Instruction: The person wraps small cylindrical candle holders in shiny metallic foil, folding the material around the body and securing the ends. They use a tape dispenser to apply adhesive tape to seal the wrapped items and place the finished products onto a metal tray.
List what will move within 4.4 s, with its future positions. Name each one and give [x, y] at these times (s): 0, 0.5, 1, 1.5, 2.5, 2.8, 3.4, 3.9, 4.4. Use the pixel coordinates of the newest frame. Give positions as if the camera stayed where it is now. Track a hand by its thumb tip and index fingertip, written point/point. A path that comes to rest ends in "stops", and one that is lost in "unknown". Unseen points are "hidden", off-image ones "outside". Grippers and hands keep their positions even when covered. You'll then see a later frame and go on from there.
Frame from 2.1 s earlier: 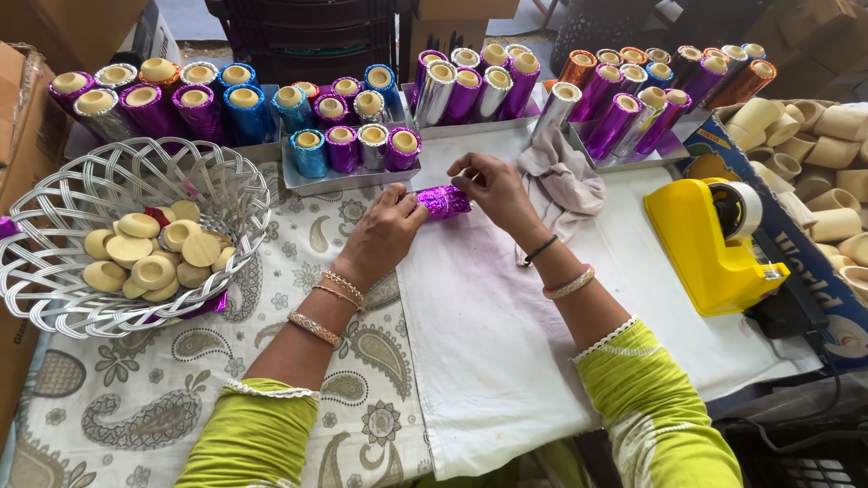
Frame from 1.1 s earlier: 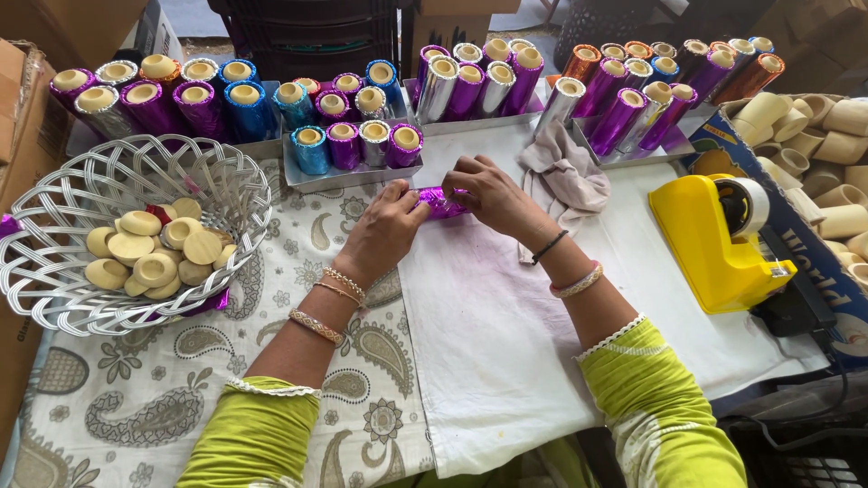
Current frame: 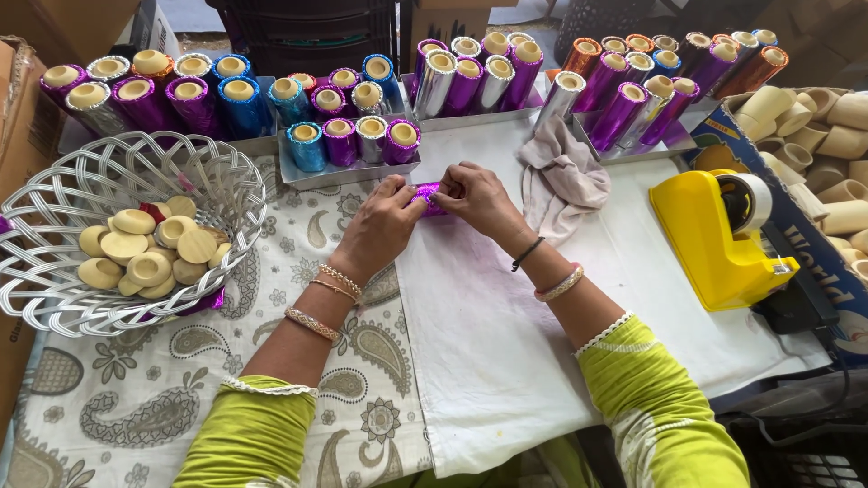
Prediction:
right hand: [433, 196]/[447, 195] [429, 198]/[444, 187] [466, 162]/[471, 163] [442, 194]/[438, 183] [433, 194]/[440, 189] [429, 197]/[436, 192] [433, 193]/[437, 186] [436, 201]/[435, 187] [457, 184]/[464, 161]

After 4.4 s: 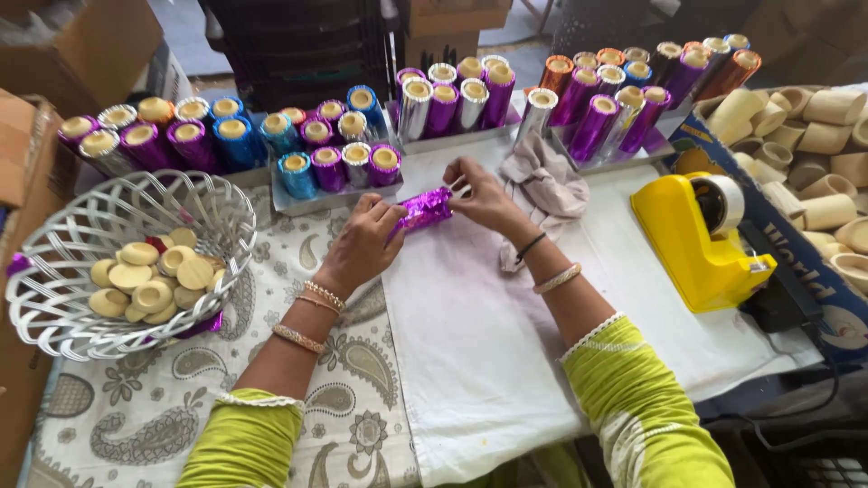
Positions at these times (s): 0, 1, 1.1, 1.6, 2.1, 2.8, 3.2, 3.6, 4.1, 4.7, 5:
purple foil-wrapped candle holder: [425, 209] [431, 189] [433, 190] [432, 197] [433, 200] [431, 201] [433, 202] [431, 206] [432, 209] stops
left hand: [405, 233]/[404, 213] [450, 208]/[419, 166] [444, 205]/[423, 170] [430, 191]/[423, 175] [432, 194]/[427, 182] [428, 188]/[423, 179] [427, 185]/[419, 182] [424, 186]/[421, 182] [430, 187]/[430, 170] [429, 198]/[423, 183] [426, 197]/[428, 184]
right hand: [444, 204]/[449, 182] [444, 185]/[440, 151] [446, 184]/[441, 154] [443, 188]/[437, 163] [441, 193]/[441, 173] [438, 189]/[441, 169] [448, 182]/[448, 163] [438, 194]/[435, 180] [435, 195]/[433, 167] [435, 196]/[435, 183] [436, 198]/[439, 180]

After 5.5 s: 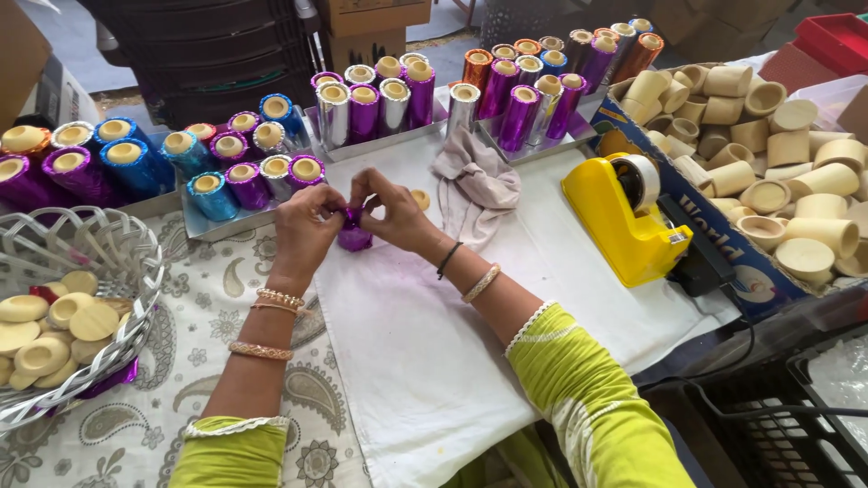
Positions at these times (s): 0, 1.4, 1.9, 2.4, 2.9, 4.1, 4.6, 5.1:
left hand: [340, 212]/[343, 202] [347, 216]/[343, 210] [333, 229]/[343, 220] [340, 233]/[345, 222] [330, 227]/[339, 216] [354, 240]/[352, 218] stops
right hand: [361, 213]/[356, 190] [360, 215]/[358, 199] [363, 233]/[350, 212] [360, 230]/[352, 207] [359, 227]/[346, 205] [356, 225]/[355, 208] [602, 202]/[610, 195] [662, 216]/[673, 218]

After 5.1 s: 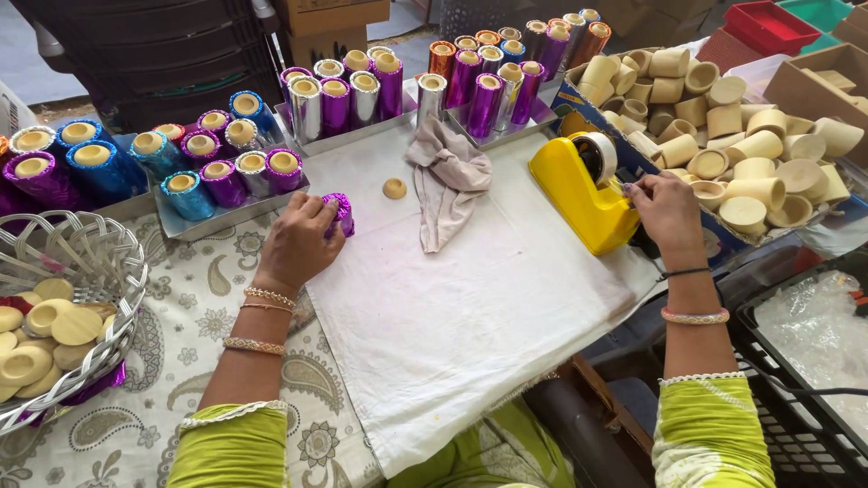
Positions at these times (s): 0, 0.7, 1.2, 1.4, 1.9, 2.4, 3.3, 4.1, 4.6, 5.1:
piece of clear tape: hidden [628, 180] [637, 205] [637, 208] [641, 205] [643, 206] [346, 189] [342, 199] hidden hidden
right hand: [625, 189]/[635, 191] [638, 186]/[637, 186] [644, 197]/[656, 191] [642, 202]/[652, 201] [644, 207]/[655, 208] [647, 208]/[646, 212] [344, 189]/[351, 188] [336, 203]/[344, 177] [344, 195]/[347, 185] [343, 196]/[348, 190]

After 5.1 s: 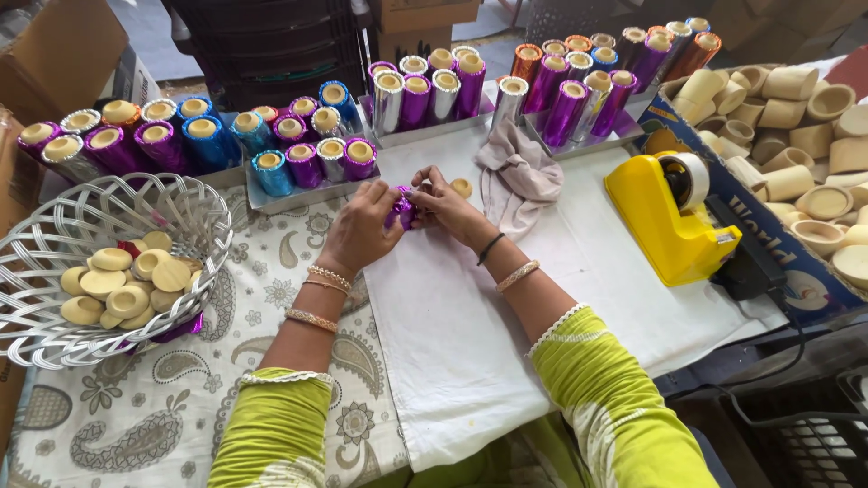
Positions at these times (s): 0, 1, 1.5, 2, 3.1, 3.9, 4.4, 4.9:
purple foil-wrapped candle holder: [401, 207] [394, 182] [400, 194] [400, 197] [404, 202] stops
left hand: [397, 215]/[398, 191] [400, 192]/[384, 167] [416, 214]/[394, 179] [399, 210]/[389, 172] [407, 213]/[401, 201] [405, 215]/[402, 203] [400, 213]/[400, 202] [397, 213]/[395, 190]
right hand: [410, 190]/[415, 184] [437, 163]/[427, 166] [413, 189]/[411, 165] [427, 185]/[417, 169] [412, 200]/[411, 194] [413, 193]/[403, 183] stops

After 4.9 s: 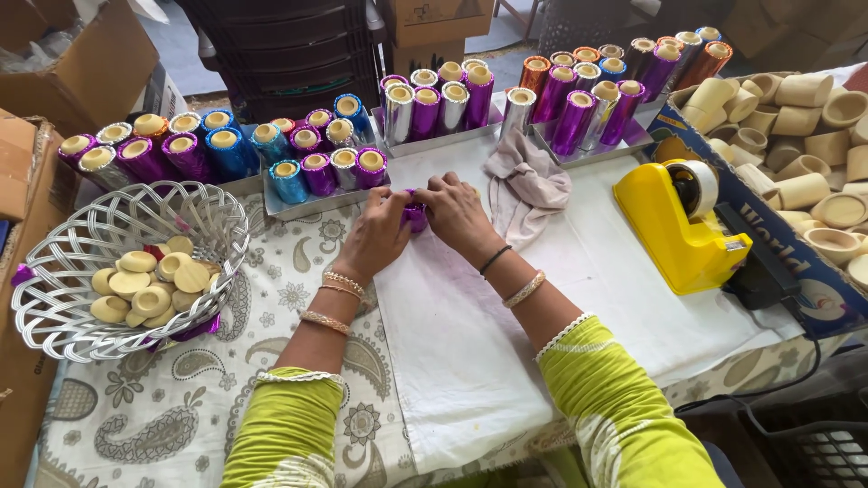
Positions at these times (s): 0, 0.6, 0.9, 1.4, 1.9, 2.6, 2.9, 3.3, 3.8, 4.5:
right hand: [424, 204]/[416, 198] [417, 222]/[415, 206] [419, 224]/[417, 207] [420, 224]/[411, 200] [421, 220]/[411, 197] [422, 209]/[418, 198] [420, 188]/[420, 186] [412, 192]/[414, 188] [457, 200]/[454, 190] [408, 199]/[411, 182]

